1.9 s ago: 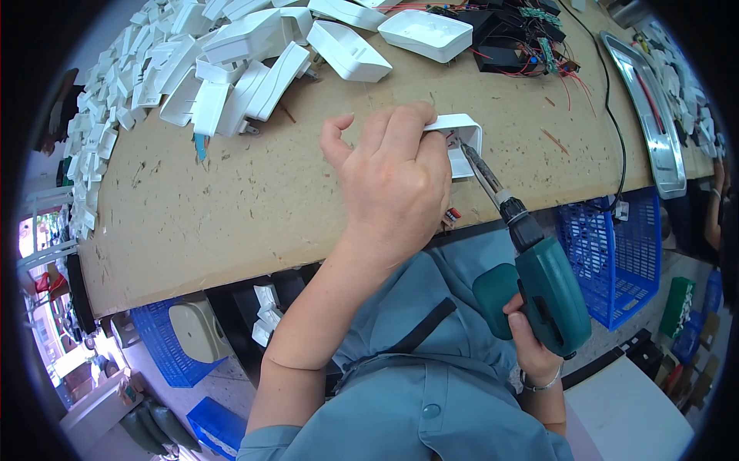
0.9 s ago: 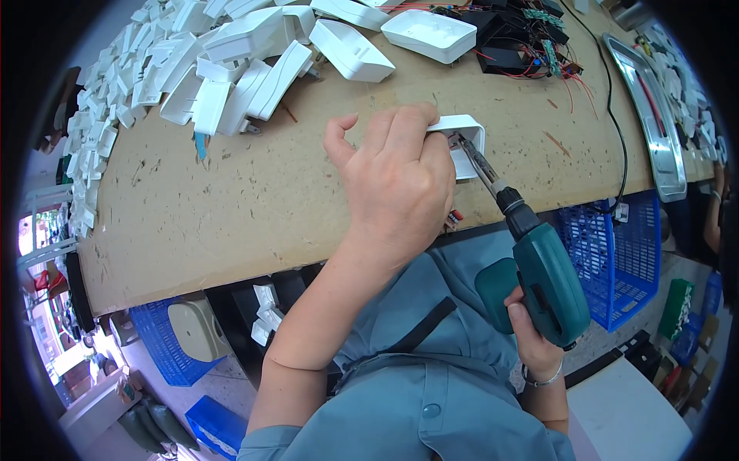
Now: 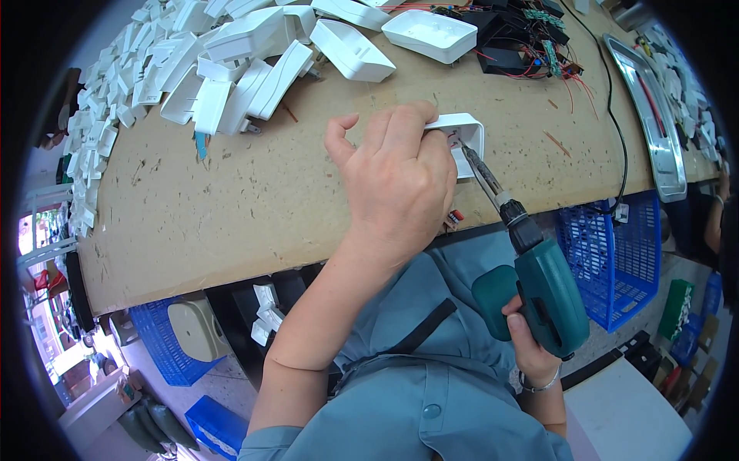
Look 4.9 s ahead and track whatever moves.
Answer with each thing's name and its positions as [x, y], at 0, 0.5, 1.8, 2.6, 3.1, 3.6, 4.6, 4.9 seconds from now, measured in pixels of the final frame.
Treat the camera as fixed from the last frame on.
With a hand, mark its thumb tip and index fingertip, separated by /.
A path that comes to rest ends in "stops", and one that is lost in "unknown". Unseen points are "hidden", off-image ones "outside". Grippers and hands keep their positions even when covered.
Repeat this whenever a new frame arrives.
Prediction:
green soldering gun: [545, 287] [544, 281] [547, 280] [546, 274] [549, 276] [555, 288] [559, 298] [554, 284]
right hand: [508, 315]/[518, 292] [503, 314]/[520, 284] [506, 313]/[522, 281] [506, 308]/[521, 278] [508, 310]/[528, 274] [511, 318]/[527, 286] [518, 324]/[530, 301] [513, 314]/[530, 282]

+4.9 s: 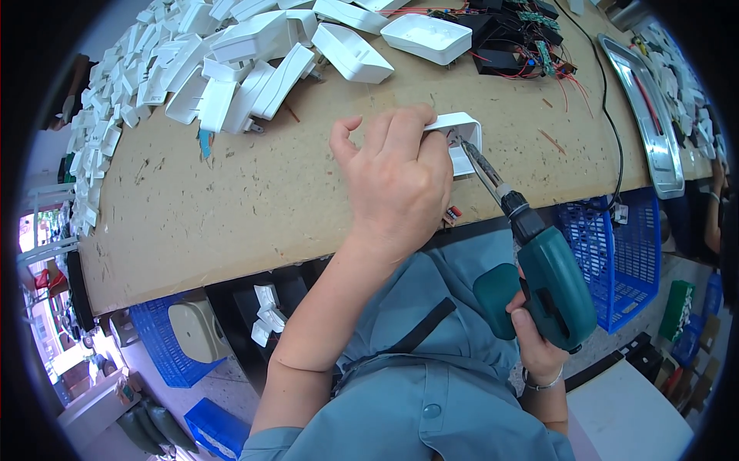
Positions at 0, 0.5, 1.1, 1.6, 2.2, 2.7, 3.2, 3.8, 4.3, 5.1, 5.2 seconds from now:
green soldering gun: [552, 280] [556, 268] [557, 264] [556, 264] [555, 264] [582, 288] [593, 287] [600, 285] [599, 266] [589, 238] [587, 238]
white plastic housing with wired circuit board: [456, 143] [458, 142] [458, 143] [458, 144] [458, 144] [456, 142] [457, 144] [428, 169] [200, 264] [152, 339] [164, 336]
left hand: [433, 148]/[431, 151] [435, 149]/[433, 150] [433, 151]/[433, 150] [433, 155]/[433, 152] [433, 154]/[432, 151] [430, 150]/[430, 150] [433, 149]/[432, 151] [413, 184]/[406, 170] [198, 278]/[190, 268] [149, 340]/[143, 333] [163, 341]/[160, 335]
right hand: [511, 310]/[528, 278] [515, 304]/[538, 266] [522, 303]/[552, 255] [519, 304]/[551, 257] [519, 303]/[551, 255] [536, 318]/[558, 277] [549, 319]/[588, 263] [556, 316]/[593, 260] [561, 301]/[592, 243] [554, 280]/[583, 222] [552, 279]/[581, 220]

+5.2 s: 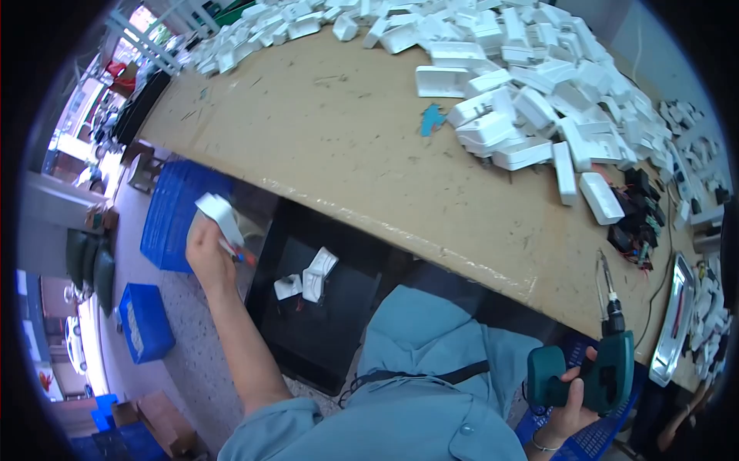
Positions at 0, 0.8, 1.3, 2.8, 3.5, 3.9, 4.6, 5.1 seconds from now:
green soldering gun: [608, 366] [611, 369] [627, 362] [638, 382] [642, 392] [635, 378] [633, 357] [657, 385]
white plastic housing: [485, 130] [487, 109] [570, 248] [574, 259] stops
circuit board with red wires and black battery: hidden hidden hidden [615, 199] [524, 165] [498, 237] [510, 258] [531, 279]
left hand: [215, 220]/[217, 212] [465, 128]/[457, 104] [553, 241]/[571, 221] [614, 188]/[613, 183] [520, 190]/[521, 147] [500, 258]/[494, 217] [523, 271]/[529, 265] [549, 294]/[558, 290]
right hand: [578, 381]/[609, 355] [580, 380]/[612, 355] [596, 373]/[623, 354] [612, 388]/[629, 371] [620, 397]/[643, 377] [610, 387]/[636, 363] [606, 377]/[623, 342] [613, 364]/[647, 350]

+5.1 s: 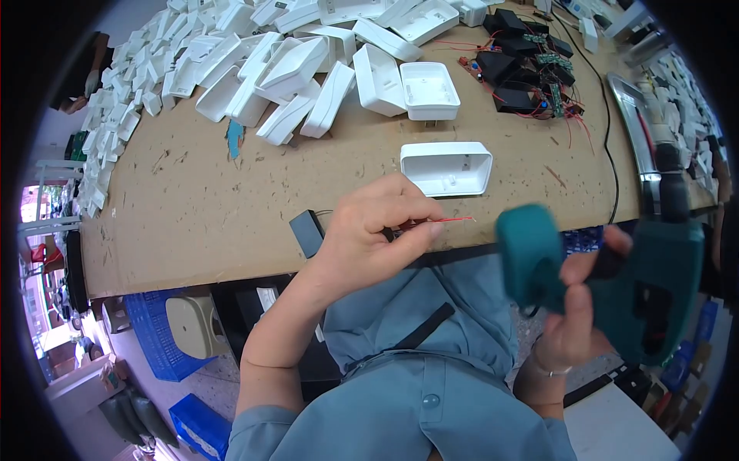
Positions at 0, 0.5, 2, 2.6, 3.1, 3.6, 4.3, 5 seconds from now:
green soldering gun: [655, 282] [631, 172] [633, 171] [633, 171] [652, 217] [559, 338] [545, 295] [544, 289]
circuit board with red wires and black battery: [395, 229] [410, 227] [421, 233] [408, 218] [413, 217] [319, 231] stops
left hand: [431, 230]/[440, 220] [444, 225]/[452, 216] [443, 235]/[448, 227] [440, 216]/[446, 206] [448, 206]/[452, 202] [448, 180]/[444, 179] [449, 178]/[449, 171] [448, 178]/[449, 173]
right hand: [572, 273]/[620, 228] [581, 184]/[618, 154] [469, 236]/[470, 228] [572, 240]/[610, 218] [601, 224]/[637, 189] [519, 367]/[554, 317] [503, 326]/[512, 309] [501, 329]/[524, 287]

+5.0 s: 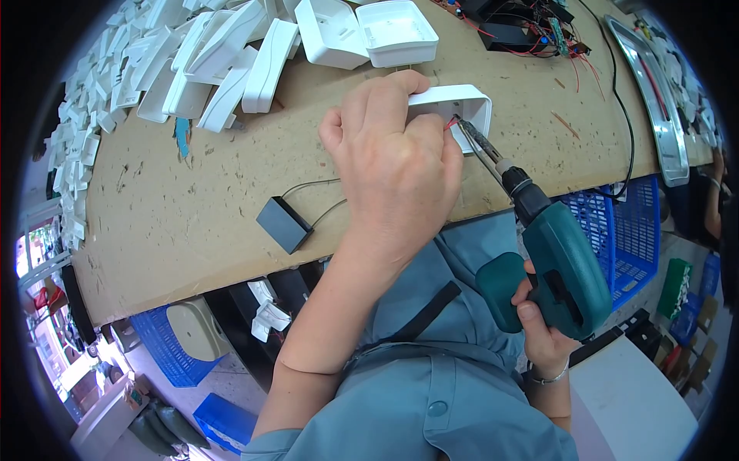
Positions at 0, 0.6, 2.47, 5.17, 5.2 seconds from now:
green soldering gun: [563, 265] [565, 265] [568, 273] [583, 294] [585, 296]
right hand: [514, 310]/[539, 261] [516, 305]/[538, 262] [517, 315]/[537, 278] [545, 328]/[555, 271] [546, 329]/[556, 272]

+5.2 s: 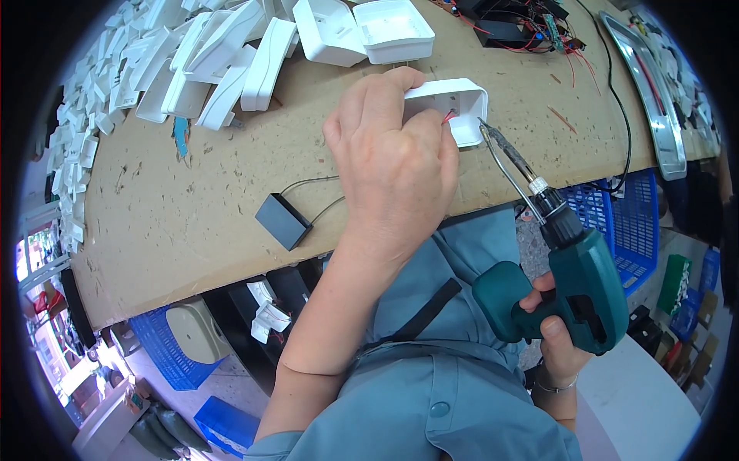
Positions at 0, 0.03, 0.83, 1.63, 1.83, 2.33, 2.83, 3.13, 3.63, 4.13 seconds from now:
green soldering gun: [584, 286] [586, 287] [596, 294] [574, 276] [587, 289] [606, 295] [583, 283] [578, 264] [579, 248] [579, 236]
white plastic housing: [442, 111] [443, 111] [427, 113] [446, 107] [442, 109] [449, 102] [454, 105] stops
circuit board with red wires and black battery: [283, 220] [283, 220] [292, 216] [293, 217] [295, 214] [315, 209] stops
left hand: [434, 130]/[433, 119] [434, 130]/[434, 119] [450, 176]/[462, 159] [432, 122]/[430, 120] [435, 138]/[434, 131] [465, 138]/[466, 125] [439, 114]/[441, 106] [436, 117]/[433, 113] [436, 113]/[437, 105] [437, 113]/[439, 105]
right hand: [547, 321]/[555, 264] [548, 322]/[556, 265] [561, 330]/[567, 268] [538, 311]/[543, 255] [550, 322]/[554, 263] [573, 327]/[574, 267] [551, 315]/[553, 259] [545, 298]/[547, 245] [535, 283]/[559, 224] [537, 270]/[561, 211]

